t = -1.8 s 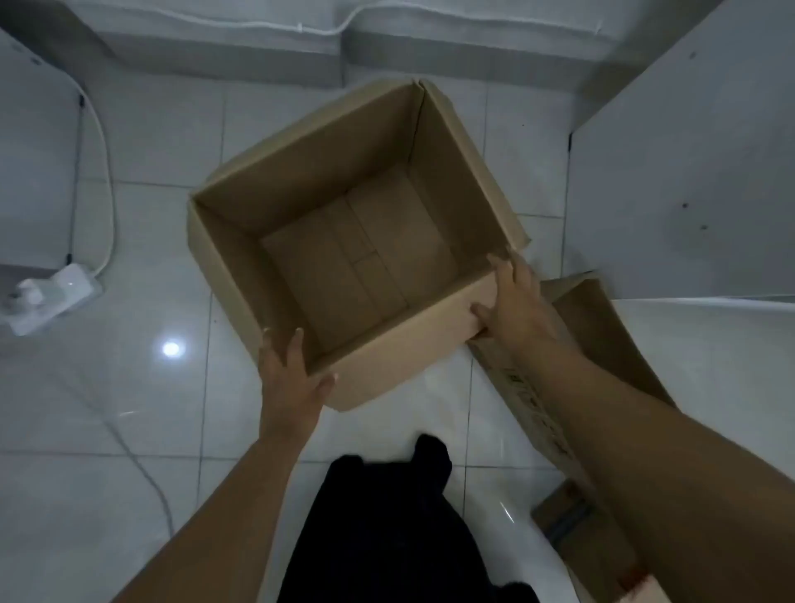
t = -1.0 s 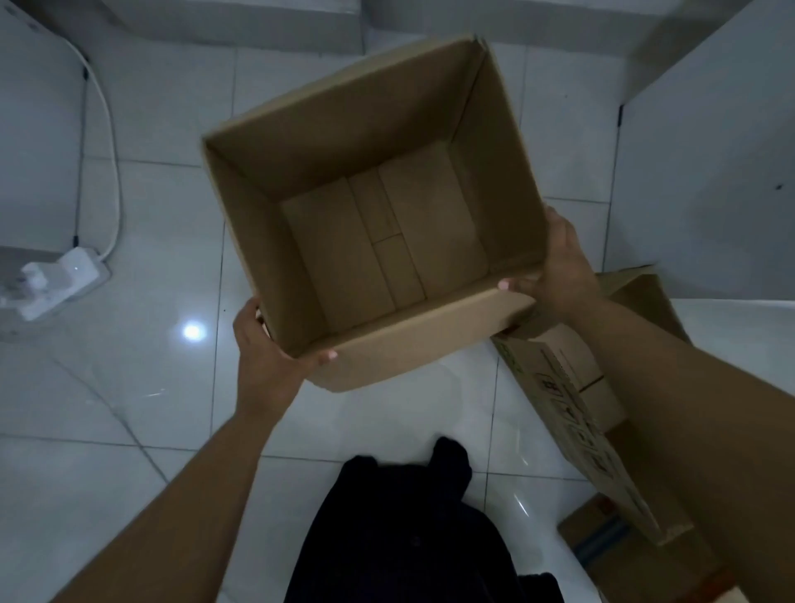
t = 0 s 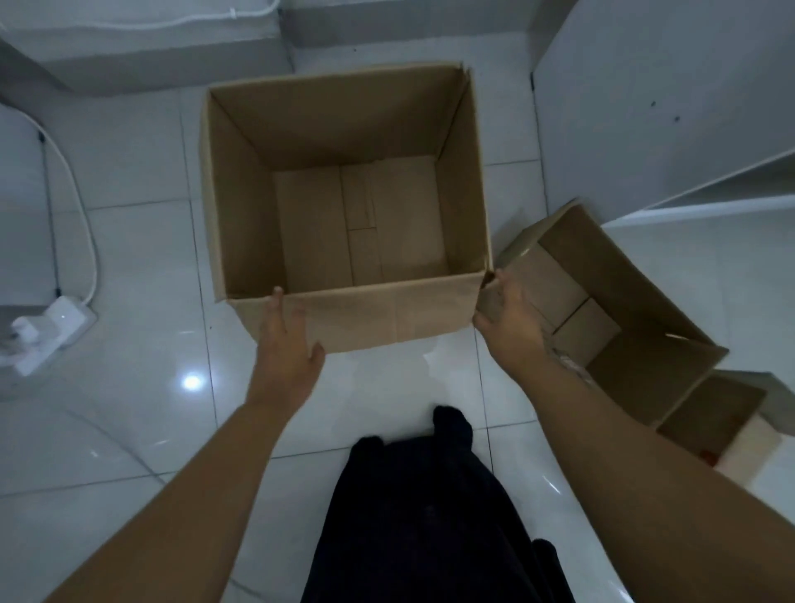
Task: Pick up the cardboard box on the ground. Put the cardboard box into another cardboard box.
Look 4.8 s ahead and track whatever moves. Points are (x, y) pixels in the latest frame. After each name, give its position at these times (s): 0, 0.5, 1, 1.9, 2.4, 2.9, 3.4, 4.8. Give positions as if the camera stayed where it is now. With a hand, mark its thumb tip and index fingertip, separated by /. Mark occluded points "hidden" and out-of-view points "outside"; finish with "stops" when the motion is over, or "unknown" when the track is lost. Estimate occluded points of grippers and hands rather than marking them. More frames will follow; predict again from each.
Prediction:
medium cardboard box with black printed symbols: (599, 317) (599, 317) (594, 318) (588, 360) (579, 337) (572, 340) stops
small cardboard box with red FRAGILE tape: (727, 423) (727, 423) (727, 423) (727, 423) (727, 423) (727, 423) (725, 478) (701, 470)
left hand: (316, 342)/(300, 295) (522, 387)/(535, 369) (550, 301)/(552, 260) (522, 411)/(511, 366) (520, 408)/(496, 355) (554, 457)/(510, 418) (687, 536)/(636, 492) (653, 452)/(633, 433)
right hand: (473, 312)/(492, 271) (628, 408)/(625, 392) (629, 418)/(657, 392) (667, 433)/(696, 383) (667, 393)/(678, 348) (711, 431)/(713, 400) outside outside

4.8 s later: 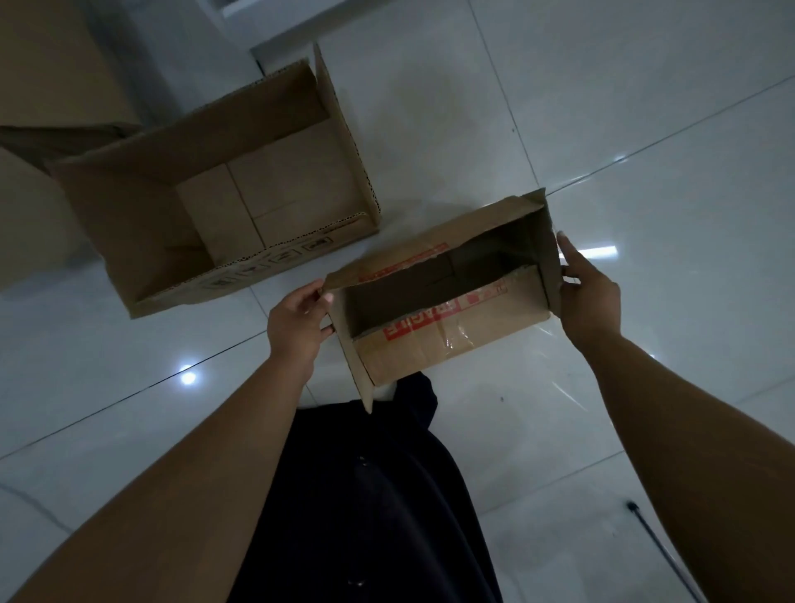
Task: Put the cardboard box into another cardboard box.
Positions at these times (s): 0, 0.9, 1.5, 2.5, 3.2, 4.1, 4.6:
medium cardboard box with black printed symbols: (224, 190) (228, 191) (255, 189) (183, 201) outside outside outside
small cardboard box with red FRAGILE tape: (441, 298) (417, 307) stops
left hand: (329, 295)/(320, 281) (121, 301)/(114, 287) (99, 204)/(47, 148) outside outside outside outside
right hand: (570, 283)/(560, 239) (309, 208)/(330, 175) (324, 202)/(351, 168) (311, 138)/(284, 102) outside outside outside

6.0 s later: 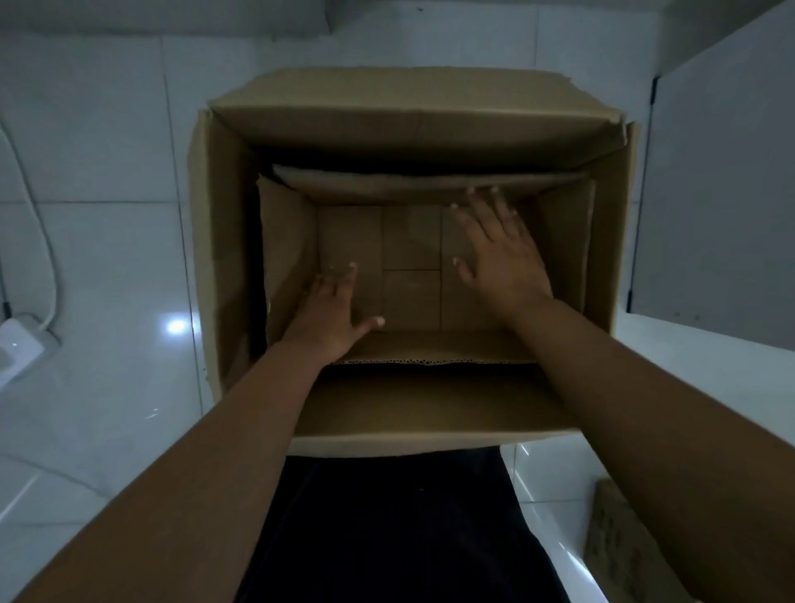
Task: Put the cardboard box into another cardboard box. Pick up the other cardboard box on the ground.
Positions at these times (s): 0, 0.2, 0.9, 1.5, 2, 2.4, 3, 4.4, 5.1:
medium cardboard box with black printed symbols: (420, 267) (418, 245) (421, 265) (417, 259) (433, 280) stops
small cardboard box with red FRAGILE tape: (627, 553) (627, 553) (627, 553) (627, 553) (627, 553) (627, 553) (627, 553) (654, 510) (621, 510)
left hand: (383, 318)/(354, 259) (394, 303)/(367, 248) (375, 303)/(361, 258) (379, 303)/(373, 248) (339, 313)/(322, 244) (341, 335)/(323, 284) outside/(524, 578) outside/(667, 577) outside/(702, 601)
right hand: (458, 258)/(459, 202) (468, 247)/(457, 188) (464, 241)/(464, 173) (459, 231)/(472, 173) (533, 244)/(537, 165) (585, 293)/(604, 202) outside/(645, 552) outside outside

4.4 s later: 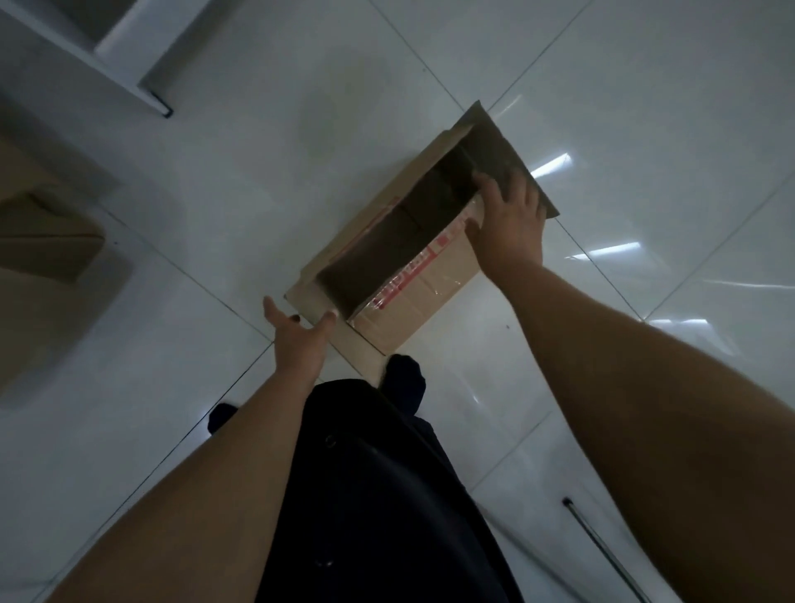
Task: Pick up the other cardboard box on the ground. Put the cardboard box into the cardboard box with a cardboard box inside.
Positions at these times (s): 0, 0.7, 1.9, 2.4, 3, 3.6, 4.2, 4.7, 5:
small cardboard box with red FRAGILE tape: (407, 242) (372, 268) outside outside outside outside outside outside outside
left hand: (334, 309)/(266, 295) (240, 327)/(210, 293) outside outside outside outside outside outside outside
right hand: (471, 224)/(478, 173) (495, 244)/(488, 216) outside outside outside outside outside outside outside

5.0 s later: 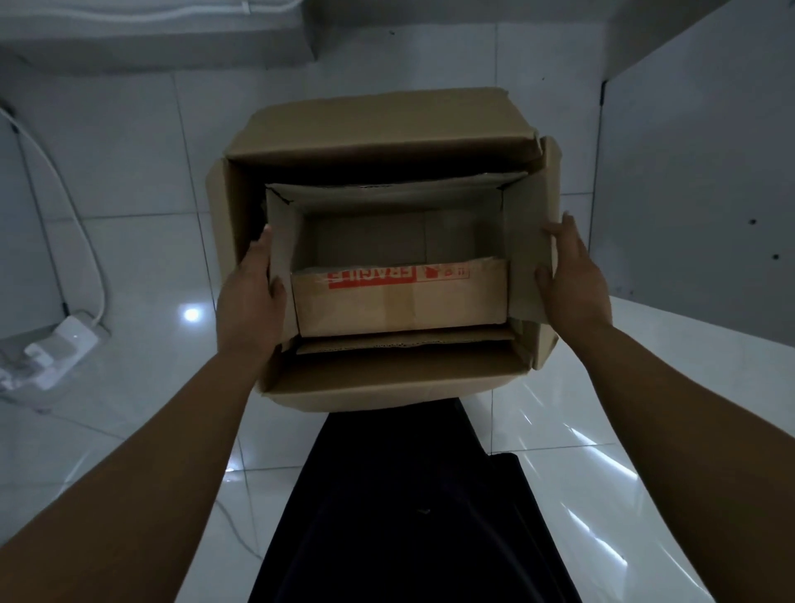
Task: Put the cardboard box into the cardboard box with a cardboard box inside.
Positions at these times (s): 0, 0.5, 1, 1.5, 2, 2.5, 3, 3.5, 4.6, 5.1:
large plain cardboard box: (388, 249) (388, 249) (388, 249) (388, 249) (388, 249) (388, 249) (388, 249) (388, 249) (429, 221) (465, 148)
medium cardboard box with black printed symbols: (404, 341) (404, 341) (404, 341) (404, 341) (404, 341) (404, 341) (404, 341) (404, 341) (440, 289) (470, 213)
small cardboard box with red FRAGILE tape: (404, 259) (397, 264) (402, 265) (395, 257) (400, 248) (407, 271) (404, 259) (395, 251) (430, 209) (461, 130)
left hand: (279, 274)/(260, 220) (264, 314)/(264, 289) (357, 286)/(348, 255) (349, 304)/(333, 298) (388, 297)/(373, 267) (376, 297)/(361, 244) (366, 300)/(359, 242) (342, 284)/(326, 237) (299, 210)/(266, 143) (323, 126)/(290, 51)
right hand: (537, 265)/(543, 226) (525, 274)/(528, 238) (452, 258)/(455, 218) (453, 226)/(448, 172) (414, 239)/(421, 178) (420, 250)/(425, 197) (425, 255)/(423, 194) (450, 251)/(440, 191) (559, 193)/(604, 119) (598, 116)/(649, 35)

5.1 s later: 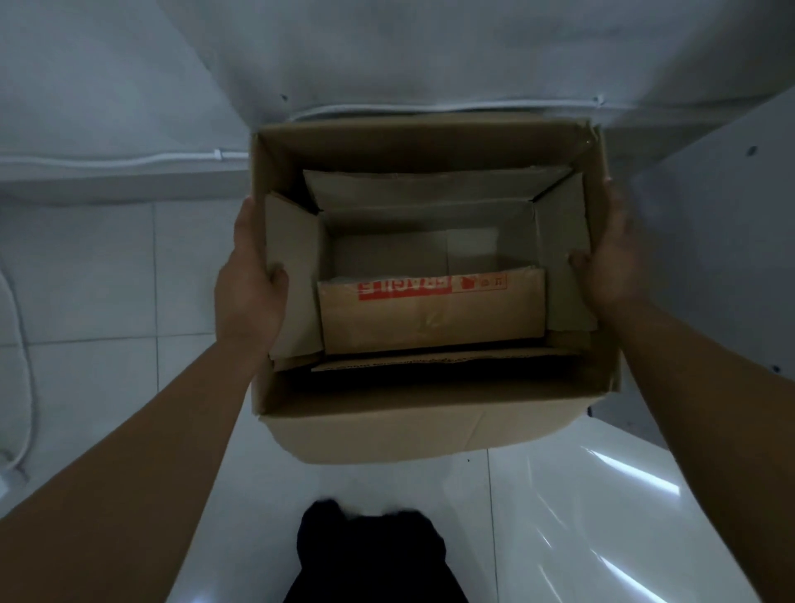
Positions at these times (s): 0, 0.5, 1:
large plain cardboard box: (432, 286) (436, 224) (438, 229)
medium cardboard box with black printed symbols: (441, 358) (440, 292) (442, 291)
small cardboard box with red FRAGILE tape: (429, 265) (432, 201) (433, 202)
left hand: (277, 264)/(241, 197) (281, 191)/(253, 122) (285, 186)/(256, 124)
right hand: (573, 249)/(613, 179) (579, 191)/(622, 122) (576, 188)/(623, 115)

